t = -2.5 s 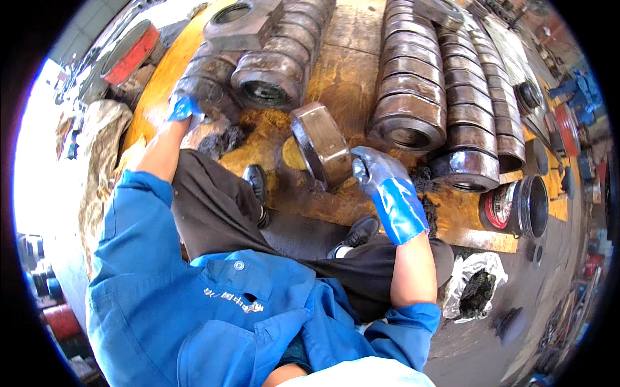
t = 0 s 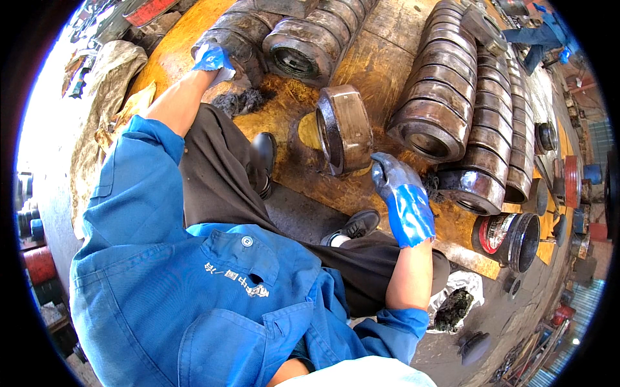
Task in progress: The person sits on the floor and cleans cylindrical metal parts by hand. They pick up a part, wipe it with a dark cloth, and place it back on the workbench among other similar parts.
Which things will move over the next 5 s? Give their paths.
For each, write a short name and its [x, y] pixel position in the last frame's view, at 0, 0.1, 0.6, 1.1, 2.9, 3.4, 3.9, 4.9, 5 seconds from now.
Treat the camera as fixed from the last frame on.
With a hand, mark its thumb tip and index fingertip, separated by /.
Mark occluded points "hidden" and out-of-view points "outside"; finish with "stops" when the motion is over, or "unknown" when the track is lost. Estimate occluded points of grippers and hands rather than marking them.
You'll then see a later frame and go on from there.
left hand: [225, 53]/[226, 51] [225, 53]/[225, 52] [223, 55]/[223, 52] [225, 58]/[225, 54] [225, 53]/[223, 53] [227, 54]/[226, 50] [228, 54]/[227, 49] [331, 139]/[339, 140] [330, 142]/[336, 143]

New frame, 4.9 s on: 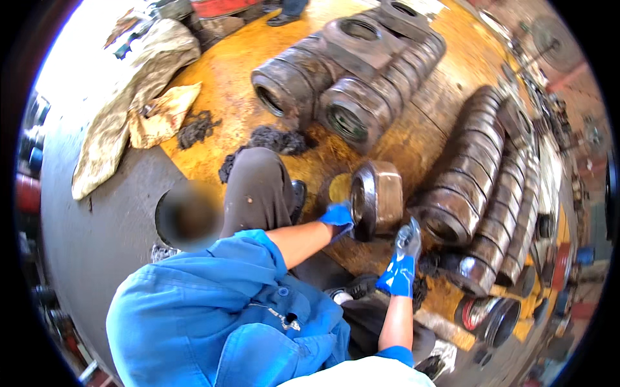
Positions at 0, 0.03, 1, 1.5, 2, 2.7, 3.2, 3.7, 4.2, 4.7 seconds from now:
left hand: [354, 203]/[361, 205] [352, 205]/[357, 206] [361, 217]/[368, 221] [363, 216]/[375, 219] [375, 227]/[381, 230] [364, 130]/[345, 122] [390, 92]/[378, 85] [364, 77]/[356, 73] [363, 78]/[357, 76] [366, 81]/[365, 79]
right hand: [413, 224]/[408, 217] [409, 220]/[408, 214] [398, 201]/[401, 197] [399, 195]/[402, 191] [405, 190]/[405, 185] [406, 186]/[410, 181] [416, 194]/[418, 189] [418, 191]/[418, 186] [416, 192]/[418, 188] [413, 193]/[417, 189]

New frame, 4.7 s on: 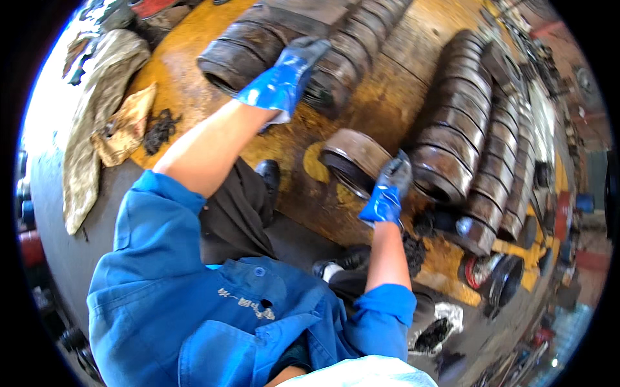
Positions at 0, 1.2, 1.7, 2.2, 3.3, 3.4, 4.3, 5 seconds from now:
left hand: [326, 43]/[327, 40] [391, 125]/[389, 129] [392, 127]/[395, 120] [388, 100]/[387, 96] [388, 109]/[391, 91] [383, 116]/[387, 98] [404, 139]/[409, 129] [388, 171]/[407, 168]
right hand: [399, 161]/[403, 155] [401, 164]/[394, 147] [411, 173]/[407, 167] [407, 172]/[403, 148] [378, 177]/[392, 156] [367, 177]/[376, 152] [365, 179]/[364, 164] [358, 181]/[355, 176]

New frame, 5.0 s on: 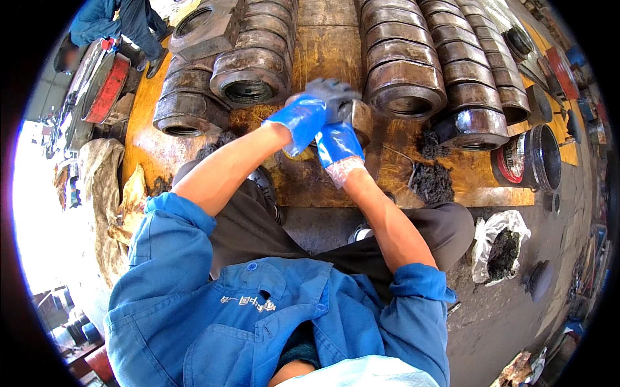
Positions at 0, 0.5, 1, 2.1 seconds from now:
left hand: [344, 109]/[359, 96] [345, 110]/[362, 97] [349, 107]/[364, 88] [274, 157]/[274, 151]
right hand: [322, 134]/[320, 132] [318, 139]/[314, 131] [339, 182]/[337, 179] [347, 191]/[350, 190]

